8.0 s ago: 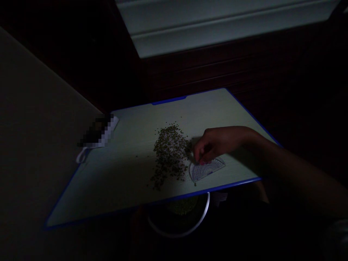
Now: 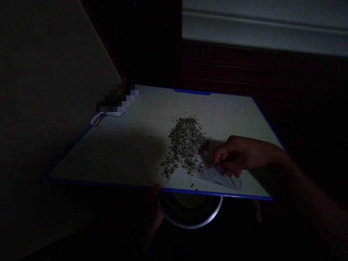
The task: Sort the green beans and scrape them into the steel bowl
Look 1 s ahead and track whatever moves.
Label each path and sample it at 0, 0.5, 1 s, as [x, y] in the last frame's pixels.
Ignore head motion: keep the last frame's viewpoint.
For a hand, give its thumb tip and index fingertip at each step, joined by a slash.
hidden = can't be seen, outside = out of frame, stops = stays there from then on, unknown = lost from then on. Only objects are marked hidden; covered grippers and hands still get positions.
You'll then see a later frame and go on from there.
clear plastic protractor: [220, 178] [214, 181] [209, 186]
right hand: [218, 173]/[219, 173] [213, 176]/[213, 175] [206, 182]/[205, 181]

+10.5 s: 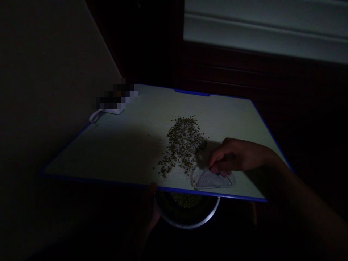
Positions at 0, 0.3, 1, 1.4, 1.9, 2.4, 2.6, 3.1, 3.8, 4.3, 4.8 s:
clear plastic protractor: [214, 180] [212, 180] [212, 180] [213, 194] [217, 192] [203, 195] [212, 195] [209, 197] [218, 190] [211, 187] [208, 196]
steel bowl: [188, 202] [190, 202] [181, 199] [178, 205] [176, 205] stops
left hand: [153, 179]/[163, 179] [158, 180]/[162, 184] [157, 180]/[158, 170] [156, 183]/[154, 172] [156, 183]/[152, 173] [156, 182]/[153, 170] stops
right hand: [214, 174]/[213, 175] [213, 172]/[208, 171] [224, 178]/[217, 174] [227, 200]/[220, 191] [228, 200]/[222, 191] [215, 208]/[209, 196] [224, 207]/[219, 195] [220, 207]/[214, 194] [229, 202]/[223, 189] [222, 199]/[216, 185] [221, 204]/[215, 192]

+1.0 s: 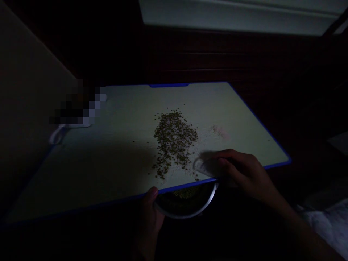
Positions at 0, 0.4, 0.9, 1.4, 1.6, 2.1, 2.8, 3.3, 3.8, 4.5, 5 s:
clear plastic protractor: [209, 167] [213, 179] [216, 176] [205, 184] [213, 180] [211, 184] [218, 174] [211, 173] [209, 183] [209, 175] [208, 178]
steel bowl: [185, 194] [183, 200] stops
right hand: [220, 161]/[213, 160] [227, 180]/[219, 174] [228, 180]/[221, 174] [219, 191]/[211, 182] [226, 188]/[219, 179] [223, 189]/[215, 179] [229, 181]/[222, 172] [223, 181]/[214, 170] [223, 186]/[215, 177] [222, 179]/[212, 170] [219, 179]/[210, 170]

